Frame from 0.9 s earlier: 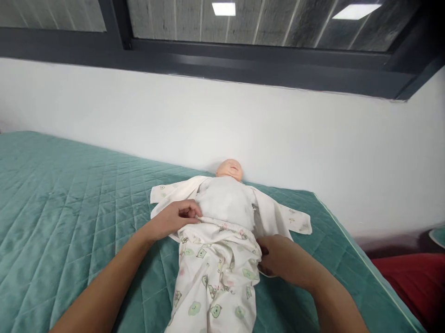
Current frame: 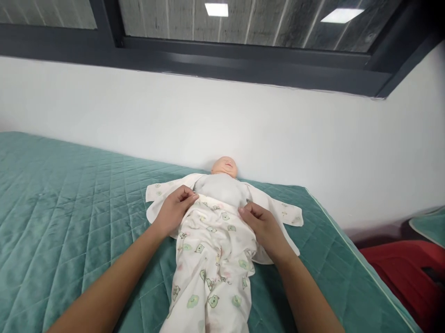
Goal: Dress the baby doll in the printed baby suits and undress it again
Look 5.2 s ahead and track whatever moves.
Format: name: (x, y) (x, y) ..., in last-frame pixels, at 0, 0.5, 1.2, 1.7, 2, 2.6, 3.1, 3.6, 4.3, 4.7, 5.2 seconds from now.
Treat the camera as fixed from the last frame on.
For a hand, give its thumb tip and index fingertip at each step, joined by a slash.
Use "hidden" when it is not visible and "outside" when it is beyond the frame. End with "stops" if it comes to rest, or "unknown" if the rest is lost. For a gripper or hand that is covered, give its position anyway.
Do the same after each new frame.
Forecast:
white printed baby pants: (212, 265) (211, 269) (212, 266) (213, 266) (214, 263) (212, 258) (212, 255) (211, 250) (213, 249) (213, 248) (213, 252)
left hand: (197, 195)/(193, 200) (192, 212)/(188, 215) (191, 205)/(185, 209) (188, 221)/(189, 217) (191, 212)/(190, 213) (189, 223)/(192, 213) (190, 222)/(186, 215) (194, 215)/(193, 214) (201, 212)/(202, 209) (193, 198)/(194, 195) (208, 210)/(204, 211)
right hand: (240, 207)/(250, 221) (245, 227)/(253, 233) (250, 223)/(248, 219) (246, 227)/(246, 217) (244, 223)/(247, 214) (244, 220)/(246, 216) (242, 227)/(246, 220) (241, 221)/(241, 221) (243, 214)/(249, 219) (246, 207)/(248, 209) (233, 219)/(239, 215)

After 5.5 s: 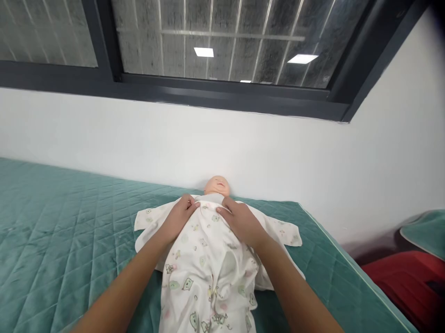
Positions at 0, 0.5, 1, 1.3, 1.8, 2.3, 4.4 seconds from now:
white printed baby pants: (209, 273) (209, 286) (208, 296) (210, 286) (207, 289) (207, 292) (219, 290)
left hand: (200, 203)/(193, 209) (190, 210)/(185, 215) (185, 231)/(189, 228) (191, 234)/(196, 228) (185, 234)/(198, 227) (189, 239)/(194, 226) (198, 223)/(205, 222)
right hand: (219, 208)/(228, 216) (244, 213)/(245, 218) (240, 244)/(240, 237) (237, 242)/(234, 236) (237, 244)/(230, 227) (238, 243)/(231, 234) (234, 230)/(227, 220)

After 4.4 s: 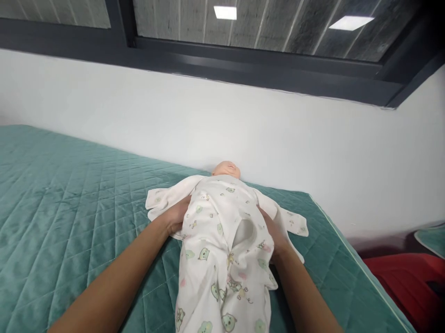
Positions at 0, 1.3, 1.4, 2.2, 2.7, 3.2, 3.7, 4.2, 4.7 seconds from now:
white printed baby pants: (225, 259) (221, 256) (222, 257) (223, 252) (222, 251) (221, 243) (219, 251) (215, 275) (219, 274)
left hand: (210, 201)/(215, 201) (201, 202)/(202, 194) (200, 201)/(203, 194) (216, 188)/(211, 193) (216, 186)/(209, 190) (207, 178)/(204, 180) (204, 190)/(212, 184) (179, 300)/(194, 282) outside
right hand: (244, 212)/(237, 202) (249, 206)/(249, 202) (251, 205)/(251, 203) (237, 196)/(242, 199) (237, 194)/(239, 199) (229, 179)/(234, 187) (240, 192)/(234, 186) (229, 324)/(217, 296) outside/(203, 332)

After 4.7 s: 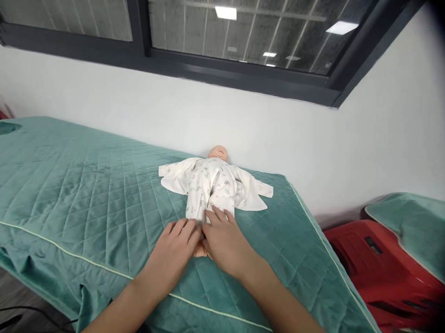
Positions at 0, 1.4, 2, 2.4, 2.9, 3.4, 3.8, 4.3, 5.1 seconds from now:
white printed baby pants: (211, 198) (210, 206) (212, 202) (213, 200) (214, 200) (213, 213) (210, 213) (212, 212) (214, 208)
left hand: (185, 239)/(200, 232) (199, 265)/(206, 244) (196, 254)/(206, 240) (217, 239)/(224, 236) (227, 239)/(229, 241) (212, 264)/(221, 261) (186, 196)/(192, 193) (202, 201)/(205, 198) (203, 201)/(206, 197)
right hand: (205, 235)/(201, 229) (226, 237)/(218, 235) (224, 244)/(219, 242) (231, 242)/(228, 250) (243, 248)/(243, 260) (238, 268)/(236, 275) (242, 212)/(236, 208) (230, 202)/(223, 193) (229, 205)/(222, 198)

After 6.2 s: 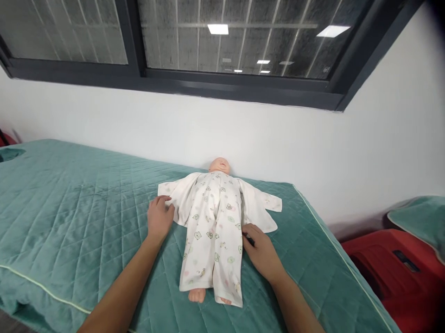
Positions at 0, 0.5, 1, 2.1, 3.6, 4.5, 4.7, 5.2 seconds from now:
white printed baby shirt: (247, 197) (247, 196) (240, 187) (221, 204) stops
left hand: (171, 204)/(172, 199) (167, 196)/(164, 198) (205, 175)/(208, 181) (218, 167)/(219, 168) (220, 171)/(224, 169) (214, 177)/(221, 174) stops
right hand: (242, 233)/(237, 237) (267, 217)/(276, 216) (249, 189)/(252, 193) (226, 173)/(224, 175) (219, 176)/(222, 175) (226, 179)/(221, 181) (225, 181)/(218, 177) (224, 179)/(218, 176)

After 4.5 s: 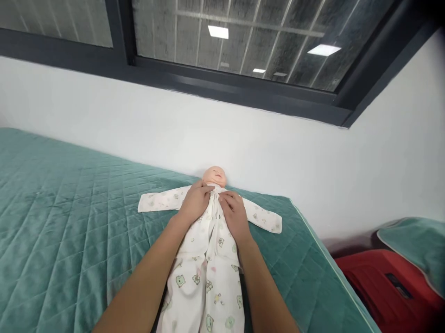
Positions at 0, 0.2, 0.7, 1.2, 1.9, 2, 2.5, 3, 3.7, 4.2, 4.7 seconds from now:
left hand: (207, 191)/(216, 187) (208, 189)/(216, 189) (207, 188)/(214, 186) (213, 193)/(216, 195) (213, 196)/(213, 200) (214, 195)/(214, 199) (215, 195)/(215, 199) (216, 196)/(213, 199) (212, 200)/(214, 198) stops
right hand: (222, 196)/(216, 196) (221, 197)/(213, 192) (219, 195)/(212, 189) (220, 206)/(220, 203) (220, 201)/(219, 200) (220, 201)/(217, 198) (216, 203)/(217, 197) (211, 207)/(216, 199) (212, 210)/(214, 198) (222, 202)/(217, 203) (219, 206)/(214, 202)

